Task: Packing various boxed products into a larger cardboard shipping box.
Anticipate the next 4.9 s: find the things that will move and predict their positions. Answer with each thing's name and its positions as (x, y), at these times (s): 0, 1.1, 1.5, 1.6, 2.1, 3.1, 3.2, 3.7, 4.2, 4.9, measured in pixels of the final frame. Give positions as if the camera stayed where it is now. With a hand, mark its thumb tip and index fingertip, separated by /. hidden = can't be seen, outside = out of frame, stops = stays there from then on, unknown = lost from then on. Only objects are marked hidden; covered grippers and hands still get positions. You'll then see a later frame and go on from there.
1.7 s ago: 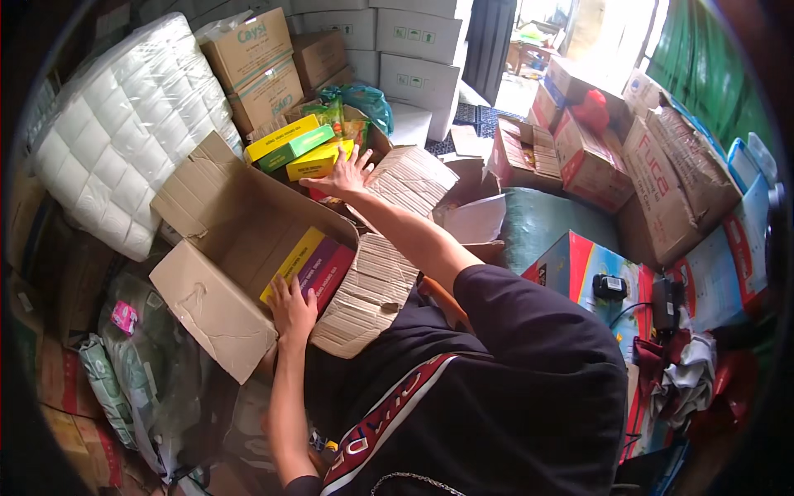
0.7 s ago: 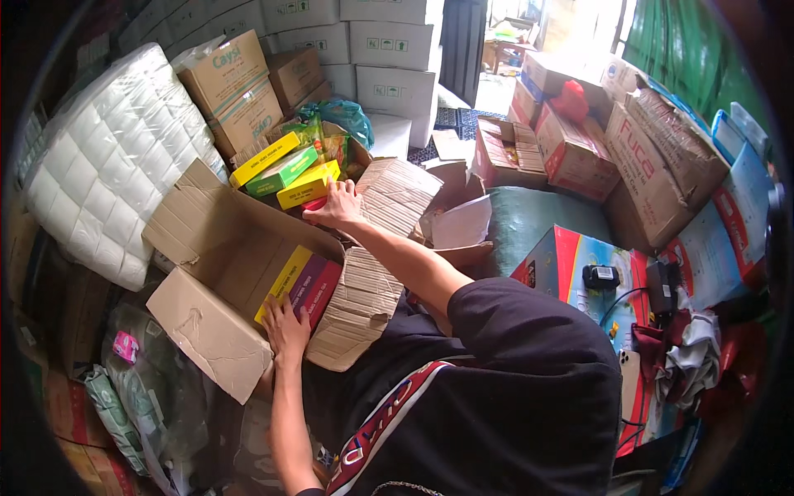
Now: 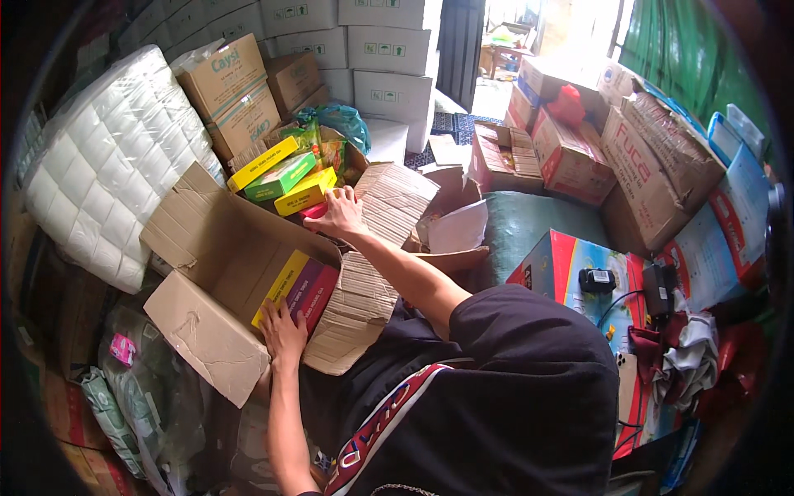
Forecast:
pink-red product box: (315, 212) (323, 210) (324, 209) (327, 209) (334, 215) (338, 223) (337, 226) (254, 281) (236, 228) (287, 255)
right hand: (308, 224)/(329, 190) (320, 231)/(340, 199) (325, 237)/(348, 205) (327, 239)/(352, 203) (338, 253)/(361, 203) (338, 247)/(363, 203) (340, 245)/(360, 205) (292, 306)/(288, 247) (302, 328)/(295, 297) (306, 329)/(301, 313)

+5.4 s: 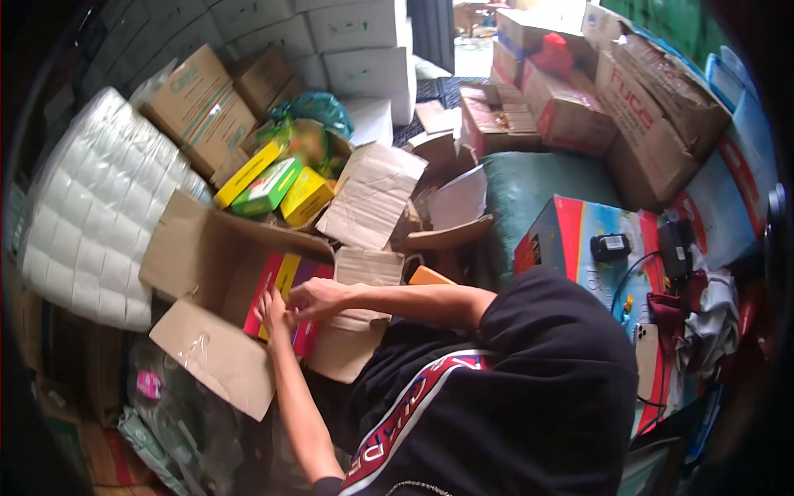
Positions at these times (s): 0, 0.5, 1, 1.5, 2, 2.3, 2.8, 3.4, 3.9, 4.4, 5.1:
pink-red product box: (263, 291) (255, 311) stops
yellow product box: (306, 196) (306, 196) (308, 187) (302, 196) (286, 260) (272, 281) (268, 275) (223, 284) (228, 276) (234, 273) (293, 258)
left hand: (292, 296)/(278, 284) (313, 300)/(288, 285) (313, 300)/(289, 285) (309, 298)/(289, 284) (315, 287)/(264, 281) (281, 293)/(253, 294) (264, 303)/(239, 308) (249, 310)/(242, 309) (252, 307)/(247, 305) (255, 304)/(252, 300) (285, 291)/(269, 281)
right hand: (300, 311)/(294, 299) (284, 230)/(298, 192) (292, 226)/(306, 195) (305, 189)/(314, 161) (288, 217)/(285, 198) (277, 228)/(271, 205) (296, 244)/(289, 250) (316, 317)/(306, 305) (317, 316)/(308, 305) (315, 316)/(301, 298) (303, 310)/(297, 258)

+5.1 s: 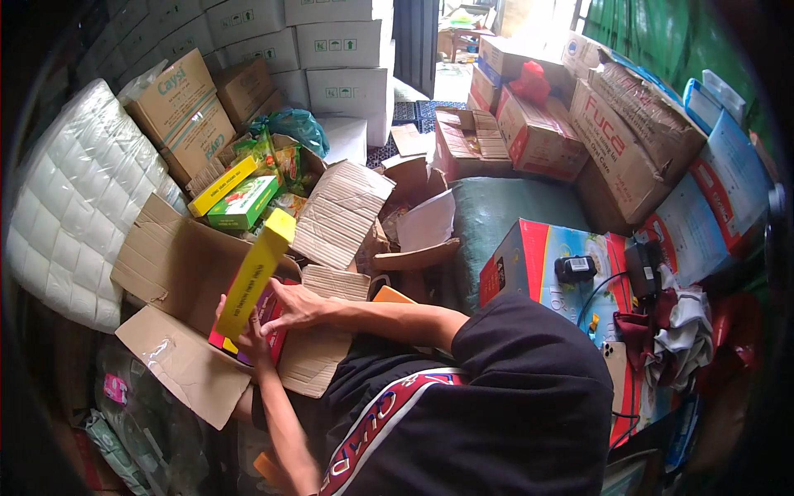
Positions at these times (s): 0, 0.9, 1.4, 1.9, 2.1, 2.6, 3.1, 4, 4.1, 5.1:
yellow product box: (256, 275) (251, 281) (173, 256) (154, 290) (202, 297) (204, 298) (214, 289) (219, 278) (209, 288) (198, 292)
left hand: (248, 309)/(233, 298) (266, 309)/(233, 291) (272, 311)/(241, 294) (275, 312)/(263, 298) (275, 312)/(270, 305) (274, 314)/(269, 309) (276, 318)/(267, 307) (277, 319)/(271, 309) (274, 324)/(267, 314) (276, 313)/(274, 313)
right hand: (265, 328)/(260, 276) (265, 320)/(255, 296) (223, 281)/(220, 249) (205, 287)/(182, 271) (232, 310)/(211, 300) (224, 324)/(210, 301) (230, 322)/(217, 300) (232, 320)/(221, 301) (231, 324)/(221, 304) (237, 309)/(225, 294)

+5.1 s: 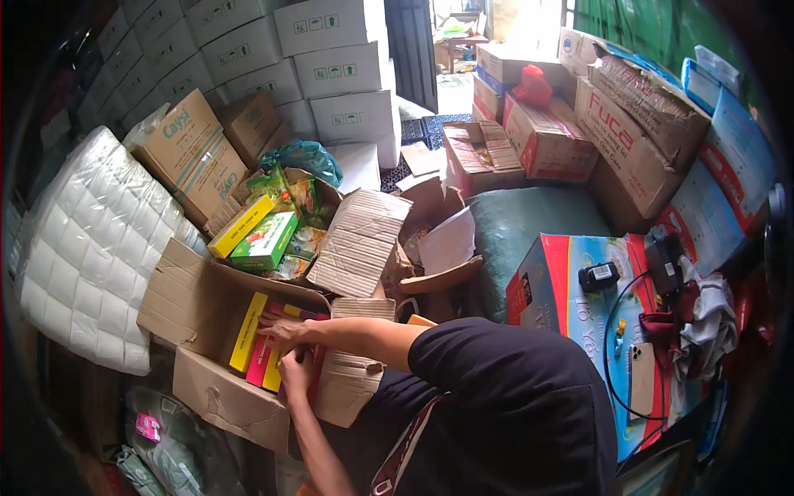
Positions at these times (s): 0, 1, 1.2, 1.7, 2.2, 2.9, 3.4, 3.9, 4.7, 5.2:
green and white product box: (264, 239) (264, 239) (264, 239) (268, 253) (241, 296) (259, 339) (264, 365) (258, 370) (261, 367) (266, 363)
left hand: (308, 348)/(305, 348) (301, 349)/(300, 344) (304, 346)/(303, 342) (302, 348)/(301, 344) (252, 367)/(256, 346) (268, 359)/(250, 356) (265, 360)/(258, 350) (286, 342)/(268, 333) (287, 344)/(266, 334) (287, 344)/(274, 337)
right hand: (269, 345)/(255, 331) (271, 268)/(280, 261) (280, 240)/(287, 256) (268, 248)/(272, 262) (282, 289)/(278, 303) (285, 329)/(284, 309) (301, 355)/(297, 335) (303, 355)/(297, 341) stops

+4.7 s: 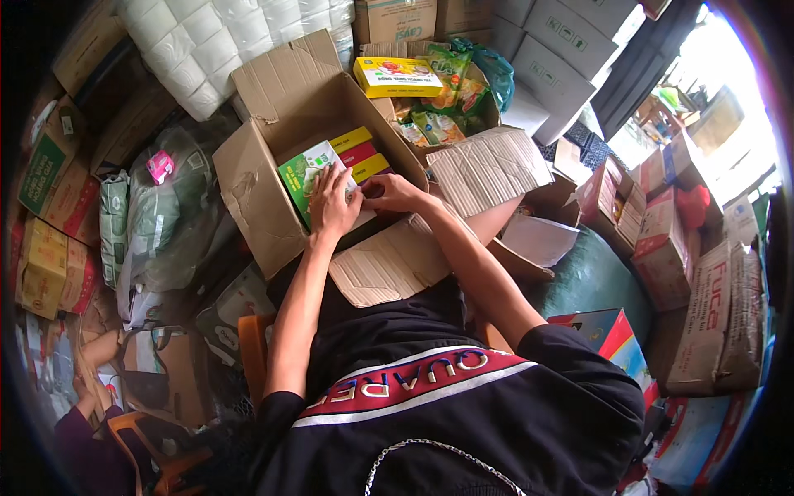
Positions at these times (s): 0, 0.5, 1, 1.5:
right hand: (362, 204)/(365, 193) (365, 207)/(368, 197) (396, 98)/(395, 99) (395, 83)/(400, 96)

